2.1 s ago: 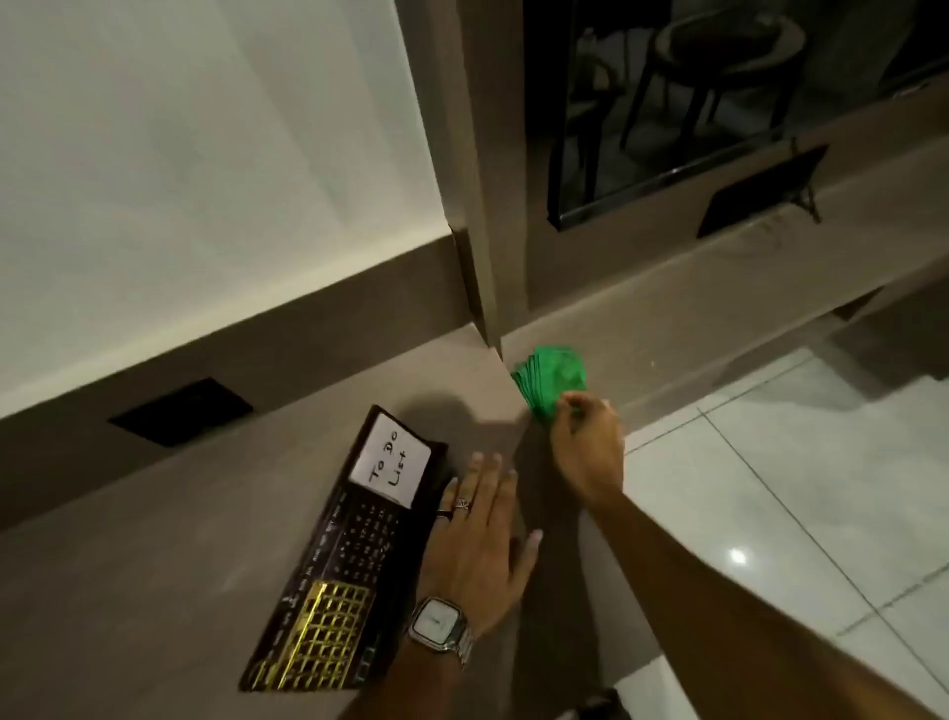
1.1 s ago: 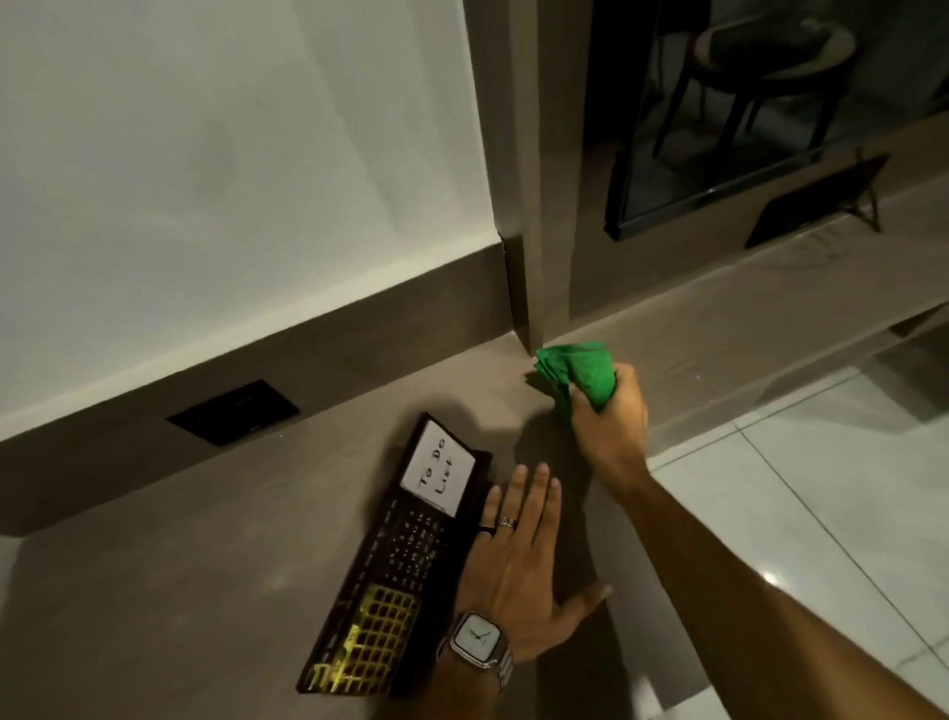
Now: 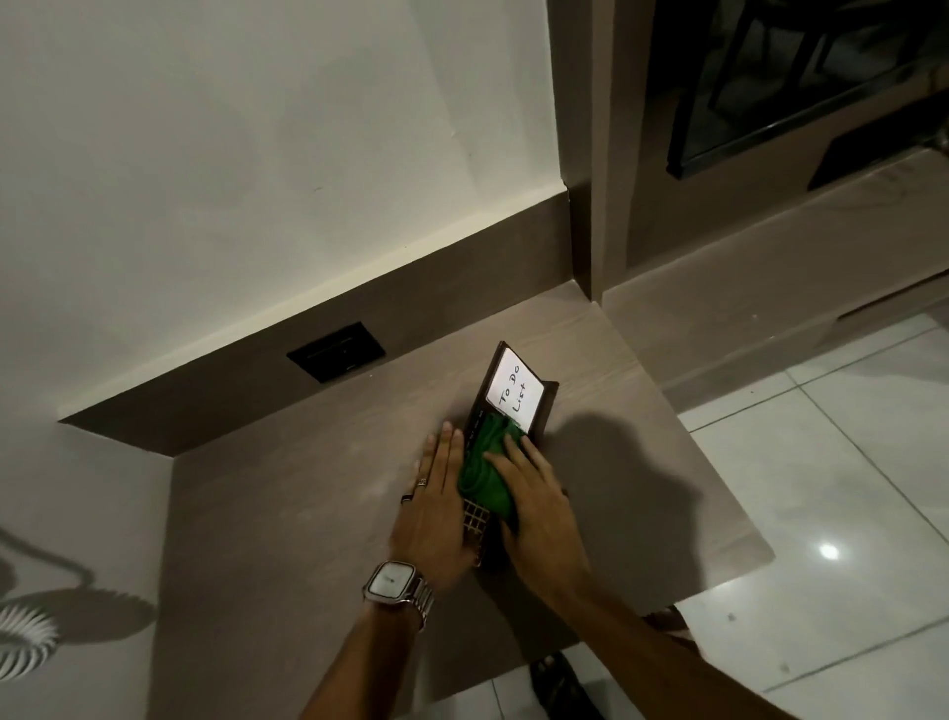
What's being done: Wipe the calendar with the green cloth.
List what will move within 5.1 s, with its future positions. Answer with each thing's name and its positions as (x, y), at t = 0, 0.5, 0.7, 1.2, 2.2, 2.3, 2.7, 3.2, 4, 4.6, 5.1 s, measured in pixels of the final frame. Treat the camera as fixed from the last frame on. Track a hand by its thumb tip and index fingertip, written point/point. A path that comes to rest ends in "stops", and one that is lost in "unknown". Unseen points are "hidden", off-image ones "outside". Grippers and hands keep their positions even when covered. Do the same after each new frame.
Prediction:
green cloth: (491, 466) (497, 451) (507, 488) (496, 491) (545, 447) (543, 434) (552, 399) (546, 398) (531, 470) (525, 503) (543, 444)
right hand: (498, 513)/(491, 446) (521, 495)/(491, 432) (514, 550)/(487, 473) (509, 542)/(475, 480) (557, 488)/(528, 439) (555, 477)/(530, 430) (558, 438)/(547, 385) (562, 429)/(552, 381) (537, 536)/(518, 481) (519, 574)/(501, 520) (539, 489)/(522, 441)

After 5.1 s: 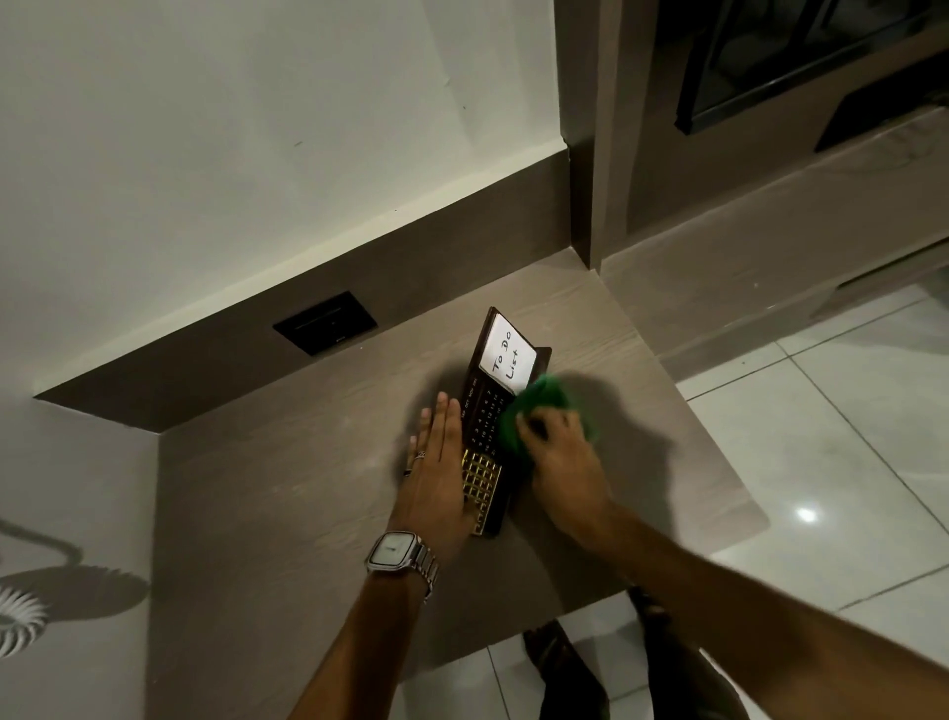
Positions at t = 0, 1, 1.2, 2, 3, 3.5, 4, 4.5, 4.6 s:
green cloth: (541, 416) (550, 384) (522, 492) (550, 333) (549, 400) (552, 353) (550, 342) (515, 435) (505, 394)
left hand: (474, 495)/(448, 397) (478, 494)/(449, 394) (488, 495)/(449, 396) (476, 493)/(446, 394) (476, 494)/(446, 395) (477, 491)/(445, 391) (476, 493)/(444, 392) (489, 489)/(436, 388) (491, 493)/(420, 398)
right hand: (536, 462)/(520, 413) (543, 429)/(527, 385) (518, 568)/(492, 515) (566, 350)/(558, 315) (545, 455)/(522, 401) (555, 399)/(532, 349) (549, 369)/(531, 325) (545, 485)/(522, 415) (529, 443)/(518, 373)

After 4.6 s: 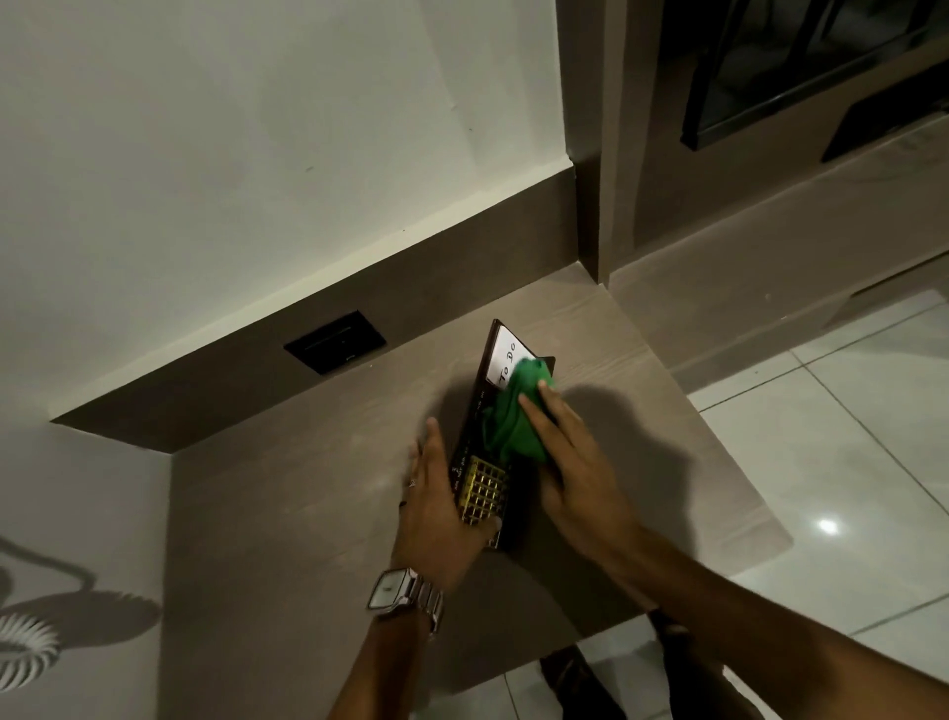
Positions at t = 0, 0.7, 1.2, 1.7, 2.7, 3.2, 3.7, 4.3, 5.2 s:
green cloth: (516, 413) (494, 479) (472, 484) (476, 452) (526, 422) (526, 502) (509, 457) (524, 495) (486, 367)
left hand: (504, 514)/(430, 418) (497, 513)/(456, 431) (497, 538)/(465, 476) (487, 538)/(471, 480) (484, 546)/(472, 486) (494, 533)/(474, 480) (475, 514)/(470, 493) (477, 514)/(461, 479) (468, 491)/(449, 403)
right hand: (542, 463)/(529, 392) (526, 533)/(477, 474) (502, 531)/(456, 476) (515, 493)/(463, 445) (549, 472)/(521, 408) (566, 550)/(518, 492) (535, 514)/(502, 447) (554, 551)/(510, 490) (505, 413)/(478, 354)

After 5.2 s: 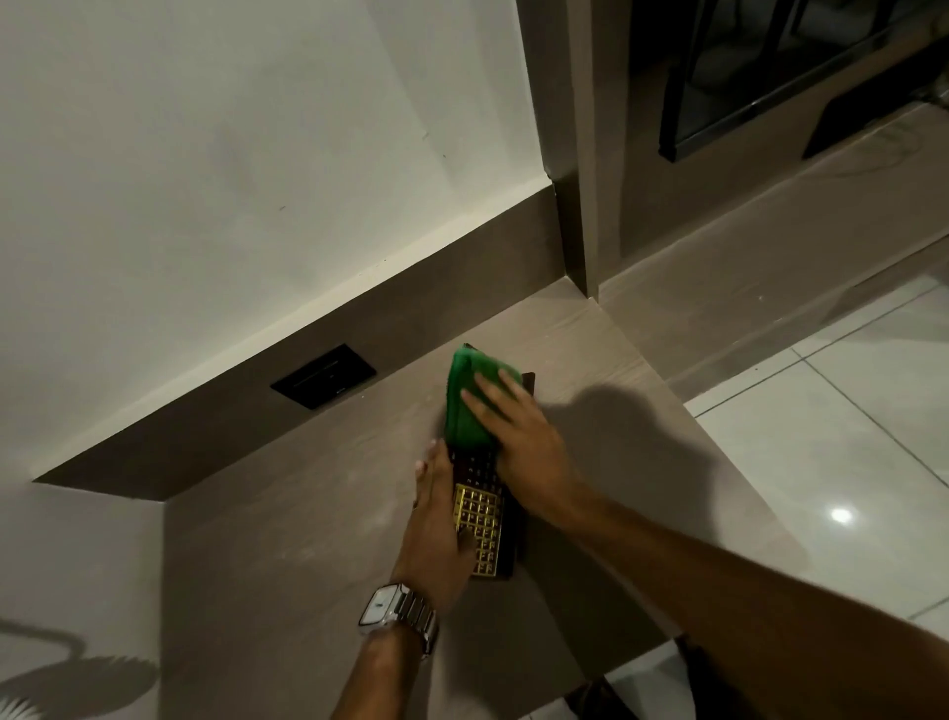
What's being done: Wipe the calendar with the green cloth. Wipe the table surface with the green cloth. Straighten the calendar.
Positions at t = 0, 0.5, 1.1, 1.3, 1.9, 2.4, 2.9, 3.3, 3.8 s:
green cloth: (477, 396) (527, 479) (535, 434) (522, 552) (620, 373) (650, 316) (644, 309) (650, 322) (650, 322)
brown and gold desk calendar with to-do note: (483, 463) (484, 461) (487, 461) (489, 460) (477, 467) (477, 467) (477, 467) (494, 458) (461, 468)
left hand: (468, 528)/(441, 437) (470, 526)/(436, 434) (472, 528)/(437, 435) (474, 525)/(436, 435) (600, 435)/(548, 367) (648, 461)/(606, 405) (650, 455)/(604, 391) (513, 473)/(464, 401) (427, 534)/(369, 487)
right hand: (500, 441)/(468, 384) (548, 547)/(510, 476) (545, 478)/(513, 428) (531, 638)/(495, 584) (651, 426)/(629, 363) (653, 366)/(638, 312) (649, 341)/(634, 296) (483, 362)/(462, 332) (496, 361)/(479, 348)

